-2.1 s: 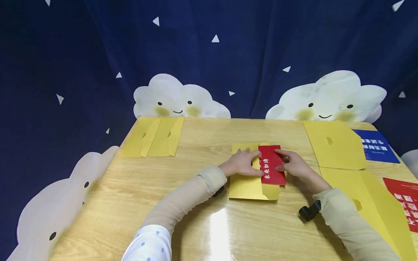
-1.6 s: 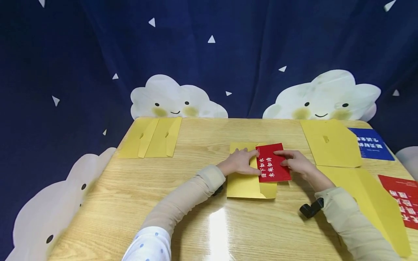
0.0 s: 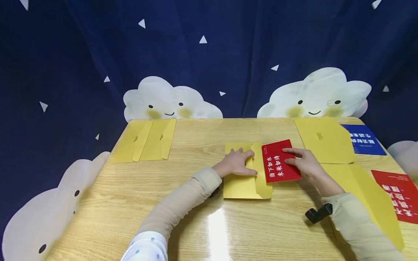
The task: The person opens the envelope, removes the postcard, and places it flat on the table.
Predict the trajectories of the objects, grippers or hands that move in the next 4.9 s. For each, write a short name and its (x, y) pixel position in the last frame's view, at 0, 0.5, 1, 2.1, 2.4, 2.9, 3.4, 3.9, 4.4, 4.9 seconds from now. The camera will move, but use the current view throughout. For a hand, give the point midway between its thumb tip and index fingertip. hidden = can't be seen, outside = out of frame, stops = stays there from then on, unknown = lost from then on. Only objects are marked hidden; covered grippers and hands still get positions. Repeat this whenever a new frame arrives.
red postcard with white text: (281, 161) (289, 161) (296, 163) (301, 164) (302, 164) (300, 162) (295, 155) (292, 149) (290, 144) (288, 140)
yellow envelope: (247, 173) (248, 173) (248, 174) (249, 170) (249, 170) (249, 170) (248, 165) (249, 159) (249, 153) (249, 149)
left hand: (257, 165) (258, 164) (258, 166) (250, 168) (245, 179) (244, 188) (244, 183) (244, 176) (245, 169) unknown
right hand: (285, 155) (293, 154) (299, 155) (303, 156) (304, 158) (302, 157) (299, 150) (296, 144) (294, 139) (293, 135)

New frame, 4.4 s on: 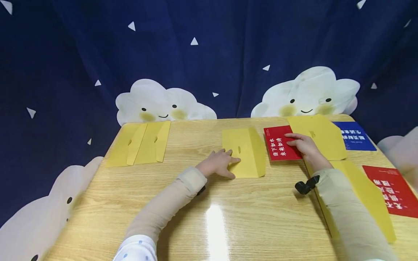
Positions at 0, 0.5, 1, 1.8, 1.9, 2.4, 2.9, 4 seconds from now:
red postcard with white text: (283, 143) (281, 138) (280, 137) (275, 136) stops
yellow envelope: (244, 153) (243, 149) (242, 145) hidden hidden hidden (243, 139) (243, 139)
right hand: (287, 138) (286, 134) (285, 132) (282, 130) (283, 129) (282, 138) (281, 139) (265, 150)

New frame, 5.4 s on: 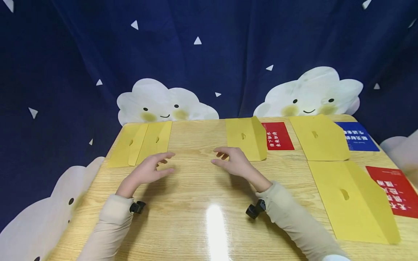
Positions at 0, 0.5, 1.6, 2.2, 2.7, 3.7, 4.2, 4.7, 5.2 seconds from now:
yellow envelope: (155, 142) (155, 142) (155, 142) (157, 141) (158, 142) (161, 144) (161, 145) (164, 146) (167, 147)
left hand: (176, 162) (158, 155) (150, 152) (151, 154) (152, 155) (156, 158) (155, 161) (155, 162) unknown
right hand: (214, 156) (194, 155) (168, 156) (167, 157) (168, 160) (172, 162) (174, 163) (176, 166) (179, 168)

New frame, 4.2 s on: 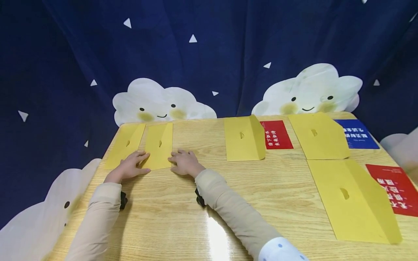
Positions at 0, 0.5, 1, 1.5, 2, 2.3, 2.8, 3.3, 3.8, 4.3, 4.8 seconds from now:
yellow envelope: (158, 146) (161, 147) (164, 148) (166, 150) (170, 153) (175, 157) (181, 162) (186, 167) (190, 172) (195, 176) (199, 178)

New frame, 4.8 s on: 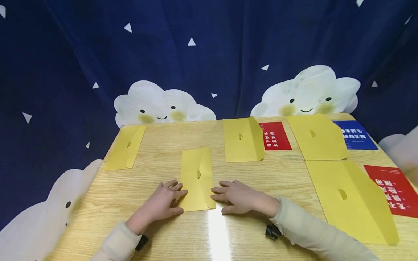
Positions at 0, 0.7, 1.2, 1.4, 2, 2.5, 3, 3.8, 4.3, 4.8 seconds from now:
yellow envelope: (198, 178) (202, 183) (202, 182) (202, 182) (204, 188) (206, 197) (211, 201) (222, 203) (228, 202) (235, 202)
left hand: (187, 200) (191, 199) (192, 179) (193, 179) (195, 187) (197, 196) (201, 199) (210, 200) (216, 200) unknown

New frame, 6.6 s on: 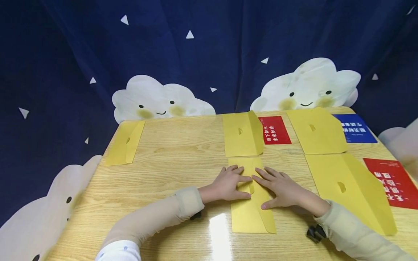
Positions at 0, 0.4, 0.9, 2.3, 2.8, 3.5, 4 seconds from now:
left hand: (253, 187) (255, 191) (252, 189) (251, 191) (251, 189) (258, 180) (267, 184)

